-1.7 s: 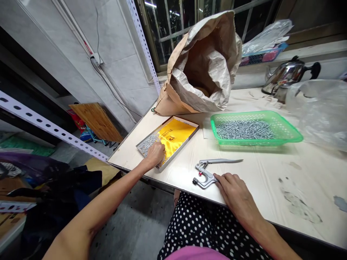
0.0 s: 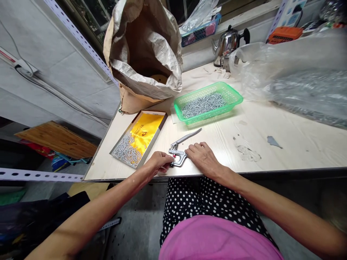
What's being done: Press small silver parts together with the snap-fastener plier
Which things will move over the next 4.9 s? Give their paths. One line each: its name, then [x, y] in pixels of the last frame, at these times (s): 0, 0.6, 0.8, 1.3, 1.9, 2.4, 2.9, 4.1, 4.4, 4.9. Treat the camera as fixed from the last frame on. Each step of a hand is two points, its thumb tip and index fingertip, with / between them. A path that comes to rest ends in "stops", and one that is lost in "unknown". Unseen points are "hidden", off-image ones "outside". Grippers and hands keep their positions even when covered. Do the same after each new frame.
silver snap-fastener plier: [182, 152] [181, 153] [182, 153] [181, 154] [189, 155] [190, 155] [181, 156] stops
small silver part: hidden hidden hidden hidden hidden hidden hidden hidden [165, 152] [173, 163]
left hand: [175, 158]/[172, 162] [177, 163]/[173, 164] [177, 165]/[174, 165] [174, 163]/[172, 169] [191, 160]/[190, 145] [192, 155]/[189, 154] [212, 179]/[209, 163] [140, 145]/[142, 149] [165, 150]/[165, 154] [176, 161]/[171, 166]
right hand: [190, 153]/[189, 156] [187, 156]/[188, 154] [187, 159]/[184, 138] [187, 159]/[188, 144] [196, 160]/[194, 146] [194, 154]/[196, 152] [197, 136]/[198, 136] [185, 160]/[185, 159] [192, 159]/[189, 161] [192, 158]/[189, 161]

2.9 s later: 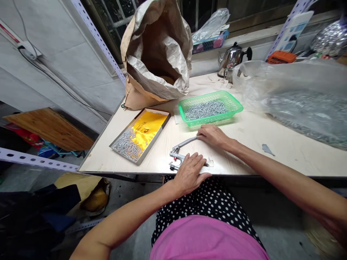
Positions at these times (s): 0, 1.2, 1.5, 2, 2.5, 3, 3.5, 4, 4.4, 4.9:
silver snap-fastener plier: [182, 155] [181, 154] [182, 154] [183, 155] [184, 157] [186, 157] [191, 159] [193, 155] [192, 153] [179, 159]
small silver part: hidden hidden [168, 149] [174, 161] [174, 165] [174, 166] hidden hidden hidden hidden
left hand: [212, 178]/[209, 163] [143, 141]/[143, 145] [169, 147]/[168, 151] [178, 159]/[172, 164] [178, 164]/[172, 167] [181, 164]/[173, 168] [195, 166]/[196, 145] [199, 156]/[195, 151] [197, 160]/[195, 148] [215, 183]/[210, 166]
right hand: [199, 138]/[200, 138] [187, 159]/[187, 158] [193, 158]/[189, 160] [193, 158]/[190, 160] [190, 163]/[186, 144] [192, 162]/[187, 142] [194, 165]/[189, 141] [196, 155]/[199, 153] [196, 156]/[197, 146] [182, 152]/[180, 151]

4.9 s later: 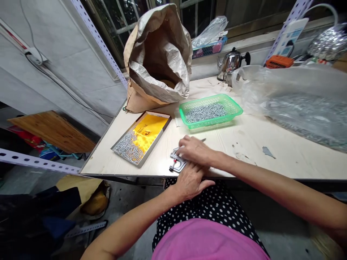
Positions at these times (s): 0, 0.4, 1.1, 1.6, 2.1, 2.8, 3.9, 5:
silver snap-fastener plier: [180, 160] [180, 162] [184, 158] [184, 159] [184, 159] [185, 161] [193, 155] [177, 161]
left hand: [215, 185]/[211, 168] [208, 182]/[206, 168] [138, 143]/[140, 147] [177, 160]/[174, 164] [178, 165]/[171, 170] [177, 162]/[174, 162] [196, 160]/[192, 149] [175, 175]/[176, 174]
right hand: [183, 154]/[181, 153] [164, 142]/[163, 144] [190, 160]/[190, 162] [192, 163]/[193, 164] [192, 165]/[193, 163] [193, 166]/[194, 155] [200, 159]/[199, 148] [170, 148]/[170, 151]

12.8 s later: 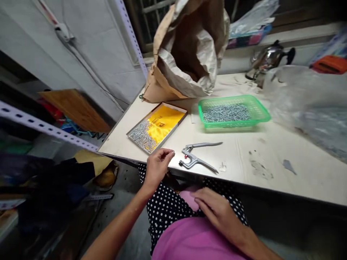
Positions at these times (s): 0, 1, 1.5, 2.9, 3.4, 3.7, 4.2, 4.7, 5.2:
silver snap-fastener plier: [196, 157] [197, 150] [196, 153] hidden hidden hidden [183, 145] [184, 147] [187, 144]
small silver part: [173, 152] [185, 156] [185, 160] hidden hidden hidden hidden hidden hidden
left hand: [174, 153]/[174, 154] [186, 155]/[184, 159] [187, 159]/[184, 164] unknown
right hand: [198, 200]/[188, 195] [210, 156]/[207, 156] [206, 161]/[204, 142] unknown

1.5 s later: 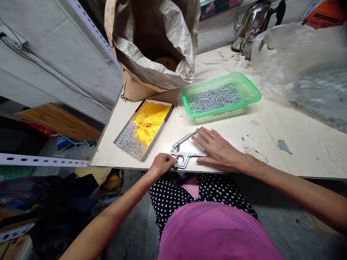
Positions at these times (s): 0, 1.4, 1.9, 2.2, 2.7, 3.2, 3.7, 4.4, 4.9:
silver snap-fastener plier: [186, 153] hidden hidden hidden [171, 147] [173, 148] stops

